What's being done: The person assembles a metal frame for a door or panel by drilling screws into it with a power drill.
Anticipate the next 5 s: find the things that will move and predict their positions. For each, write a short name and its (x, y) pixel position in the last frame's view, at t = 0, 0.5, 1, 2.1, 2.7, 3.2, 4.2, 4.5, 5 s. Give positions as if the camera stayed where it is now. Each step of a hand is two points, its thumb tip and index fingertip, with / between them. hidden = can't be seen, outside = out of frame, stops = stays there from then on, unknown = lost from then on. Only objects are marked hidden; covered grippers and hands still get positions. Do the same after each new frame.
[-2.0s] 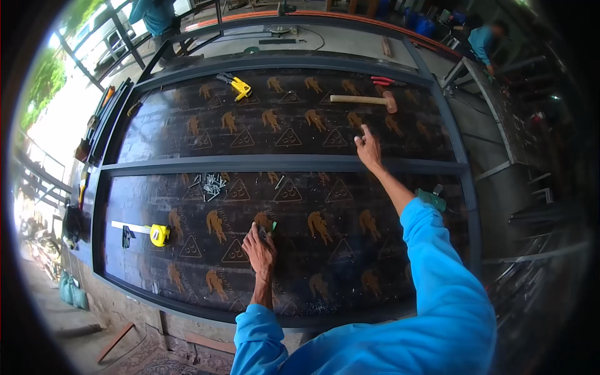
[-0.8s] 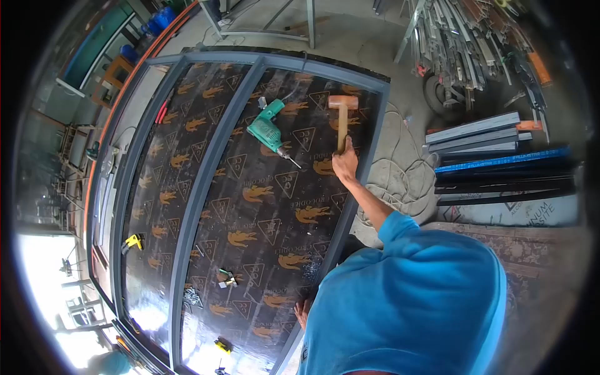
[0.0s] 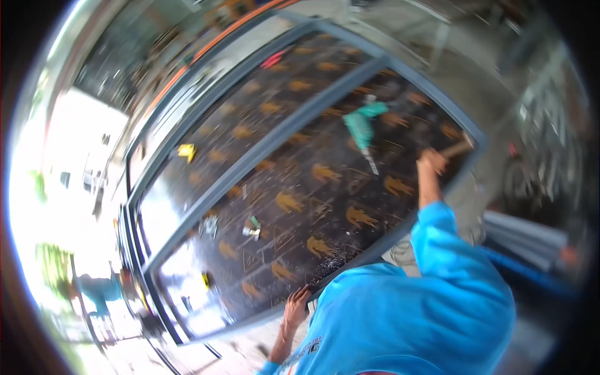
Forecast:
wooden-handled mallet: (457, 148) (437, 161) stops
yellow-and-black screwdriver: (138, 218) (138, 218) (138, 218) (138, 218) (159, 217) (154, 279) (163, 297) stops
left hand: (307, 304)/(310, 292) (310, 292)/(306, 278) (250, 313)/(244, 311) (164, 291)/(161, 293) (164, 291)/(163, 292) (161, 311)/(154, 308) (177, 334)/(174, 331) (173, 327)/(163, 326) (256, 291)/(246, 281)
right hand: (434, 153)/(442, 161) (389, 151)/(408, 142) (274, 246)/(267, 241) (148, 220)/(141, 216) (157, 214)/(151, 215) (157, 282)/(147, 276) (170, 306)/(166, 298) (189, 315)/(187, 309) (165, 350)/(166, 345)

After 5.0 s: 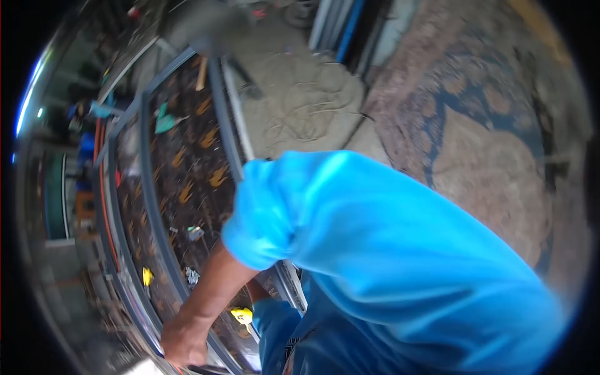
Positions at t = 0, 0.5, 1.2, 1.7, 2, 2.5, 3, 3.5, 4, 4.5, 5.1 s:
green corded power drill: (165, 120) (165, 120) (165, 120) (165, 120) (165, 120) (165, 120) (165, 120) (163, 128) (155, 115) (128, 94) (125, 113)
small aluminium channel bracket: hidden (135, 135) (148, 122) (143, 161) (143, 183) (145, 190) (148, 191) (149, 189) (147, 189) hidden hidden
left hand: (244, 257)/(233, 263) (217, 245)/(209, 252) (218, 198)/(220, 207) (153, 156)/(142, 168) (150, 175)/(143, 186) (151, 189)/(140, 192) (152, 190)/(142, 193) (152, 188)/(142, 190) (154, 190)/(142, 190) stops
right hand: (195, 357)/(191, 351) (254, 140)/(254, 138) (150, 127)/(151, 122) (150, 163)/(145, 165) (150, 145)/(146, 145) (193, 124)/(191, 122) (160, 124)/(153, 121) (154, 125)/(160, 127) (148, 108)/(149, 111) (119, 83)/(112, 95) (128, 113)/(127, 119)

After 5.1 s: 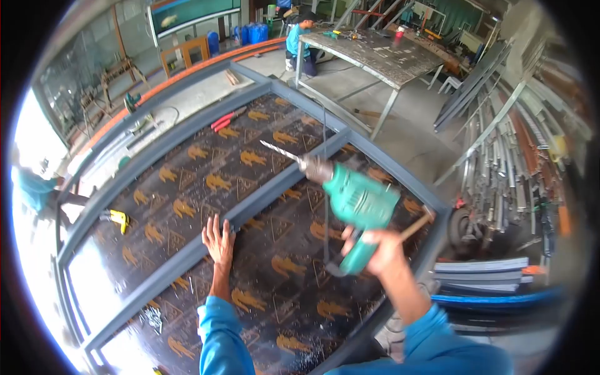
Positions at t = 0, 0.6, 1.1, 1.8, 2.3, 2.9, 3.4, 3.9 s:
green corded power drill: (359, 199) (387, 201) (528, 155) (471, 153) (437, 143) hidden hidden (463, 82)
small aluminium channel bracket: hidden (229, 233) (258, 222) (345, 193) (350, 192) (350, 199) (367, 189) (460, 307)
left hand: (231, 236)/(225, 221) (230, 238)/(225, 221) (268, 222)/(251, 209) (352, 195)/(335, 192) (353, 193)/(343, 189) (353, 198)/(340, 196) (372, 185)/(361, 193) (464, 295)/(451, 314)
right hand: (370, 238)/(351, 215) (415, 210)/(393, 204) (516, 165)/(519, 154) (483, 163)/(481, 143) (445, 135)/(433, 134) outside (472, 28)/(474, 20) (475, 98)/(470, 87)

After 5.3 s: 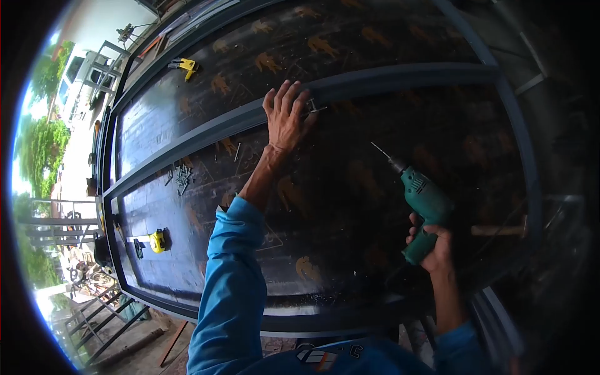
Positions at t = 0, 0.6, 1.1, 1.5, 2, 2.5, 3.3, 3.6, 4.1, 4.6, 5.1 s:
green corded power drill: (425, 198) (414, 199) (416, 200) (368, 202) (349, 183) (347, 180) (343, 182) (342, 182) (341, 183) (338, 180) (336, 176)
small aluminium channel bracket: (311, 107) (314, 109) (317, 108) (319, 103) (322, 97) (322, 98) (322, 98) (322, 98) (322, 98) hidden hidden
left hand: (313, 115)/(306, 92) (320, 108)/(316, 88) (318, 110)/(316, 88) (319, 111)/(317, 86) (315, 105)/(316, 86) (316, 105)/(316, 86) (318, 101)/(317, 86) (318, 101)/(319, 87) (321, 101)/(318, 87) (315, 100)/(318, 87) (315, 100)/(319, 87)
right hand: (429, 226)/(420, 209) (418, 227)/(413, 211) (421, 220)/(414, 210) (353, 224)/(356, 205) (329, 215)/(337, 193) (327, 211)/(333, 190) (322, 209)/(331, 187) (321, 210)/(330, 189) (320, 210)/(327, 189) (319, 209)/(325, 188) (315, 205)/(323, 184)

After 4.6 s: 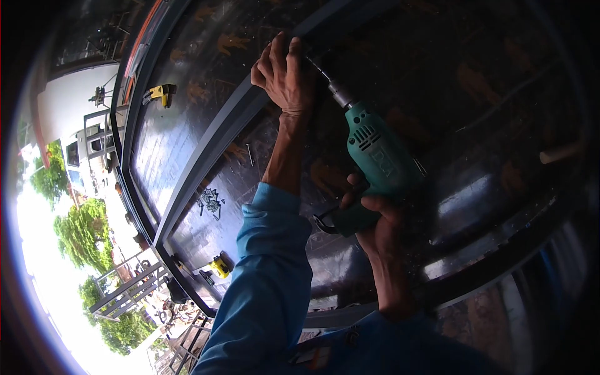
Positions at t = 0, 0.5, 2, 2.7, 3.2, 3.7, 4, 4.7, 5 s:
green corded power drill: (379, 154) (376, 150) (417, 172) hidden hidden (552, 63) (559, 85) stops
small aluminium channel bracket: hidden hidden (309, 54) (427, 139) (433, 160) (480, 132) hidden hidden hidden
left hand: (304, 56)/(298, 39) (304, 57)/(299, 40) (309, 58)/(290, 39) (425, 149)/(382, 129) (450, 154)/(410, 137) (475, 132)/(450, 124) unknown
right hand: (367, 201)/(366, 164) (361, 198)/(361, 161) (408, 224)/(399, 192) unknown

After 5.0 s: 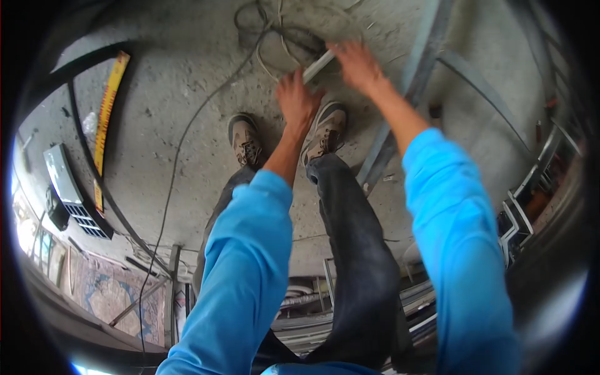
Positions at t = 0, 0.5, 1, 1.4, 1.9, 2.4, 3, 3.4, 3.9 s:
white power strip: (318, 66) (324, 58) (293, 105) (189, 86) (195, 84) (195, 85) (188, 94) stops
left hand: (323, 93)/(303, 69) (326, 64)/(316, 48) (296, 106)/(285, 95) (191, 86)/(184, 78) (197, 93)/(184, 80) (197, 89)/(187, 79) (218, 247)/(202, 233) (250, 352)/(244, 343) (266, 351)/(265, 346)
right hand: (347, 66)/(333, 46) (332, 54)/(317, 43) (298, 95)/(289, 91) (191, 77)/(181, 76) (201, 73)/(191, 71) (200, 80)/(185, 80) (300, 235)/(318, 212) (274, 324)/(271, 309) outside

